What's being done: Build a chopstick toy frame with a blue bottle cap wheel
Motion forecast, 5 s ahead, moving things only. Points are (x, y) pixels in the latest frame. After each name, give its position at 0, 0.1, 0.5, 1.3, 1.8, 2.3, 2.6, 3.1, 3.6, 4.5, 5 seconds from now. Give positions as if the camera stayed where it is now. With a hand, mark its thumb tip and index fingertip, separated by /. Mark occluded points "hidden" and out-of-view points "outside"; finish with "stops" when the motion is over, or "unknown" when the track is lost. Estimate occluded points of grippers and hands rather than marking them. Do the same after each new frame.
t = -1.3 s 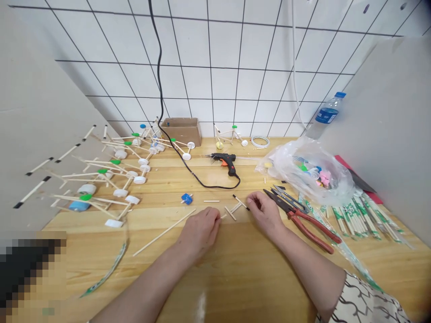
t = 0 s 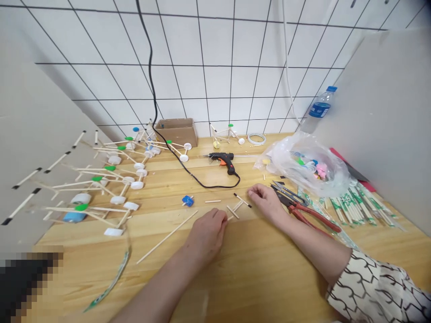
short wooden stick: (213, 202) (213, 202) (213, 202) (213, 202) (213, 202) (213, 202) (215, 204) (221, 209) (213, 205) (208, 228) (208, 228)
left hand: (224, 220)/(226, 226) (224, 220)/(226, 226) (227, 220)/(229, 226) (230, 221)/(231, 225) (230, 220)/(232, 224) (224, 215)/(226, 215) (213, 202)/(215, 202) (215, 207)/(217, 212) (211, 206)/(214, 208) (199, 205)/(201, 208) unknown
right hand: (249, 193)/(248, 196) (249, 193)/(248, 196) (250, 201)/(248, 204) stops

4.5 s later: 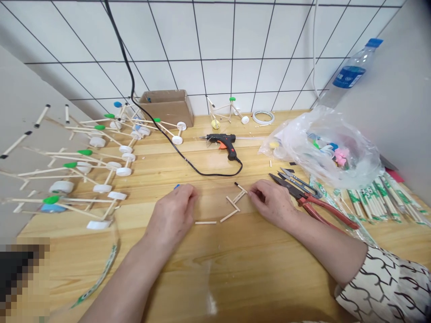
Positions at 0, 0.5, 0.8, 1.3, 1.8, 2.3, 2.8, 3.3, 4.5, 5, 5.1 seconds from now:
short wooden stick: (205, 223) (205, 223) (205, 223) (215, 213) (222, 201) stops

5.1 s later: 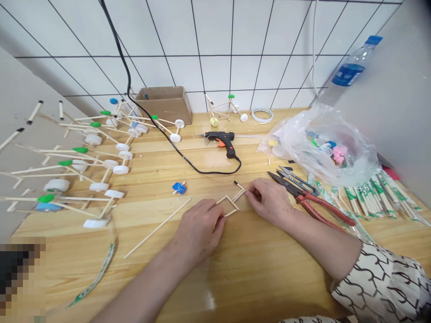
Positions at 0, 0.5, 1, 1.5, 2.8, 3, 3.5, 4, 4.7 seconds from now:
left hand: (222, 215)/(222, 222) (223, 217)/(223, 223) (224, 217)/(221, 221) (223, 216)/(222, 222) (211, 203)/(213, 208) (212, 202)/(213, 208) (211, 202)/(213, 206) (220, 217)/(218, 221) (218, 214)/(219, 220)
right hand: (250, 192)/(252, 196) (250, 192)/(253, 197) (246, 196)/(240, 190) (241, 197)/(238, 195) (241, 197)/(237, 197) stops

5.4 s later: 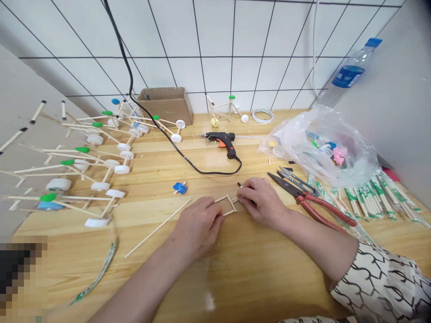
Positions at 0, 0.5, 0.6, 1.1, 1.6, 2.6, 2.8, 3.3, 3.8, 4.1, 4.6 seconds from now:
left hand: (219, 214)/(219, 221) (208, 205)/(209, 209) (204, 204)/(206, 208) (205, 205)/(208, 209) (206, 204)/(209, 209) (206, 205)/(208, 210) (209, 210)/(211, 216) (213, 219)/(213, 225) (205, 207)/(207, 212) stops
right hand: (242, 197)/(238, 198) (250, 188)/(245, 187) (251, 187)/(247, 187) (249, 191)/(247, 193) stops

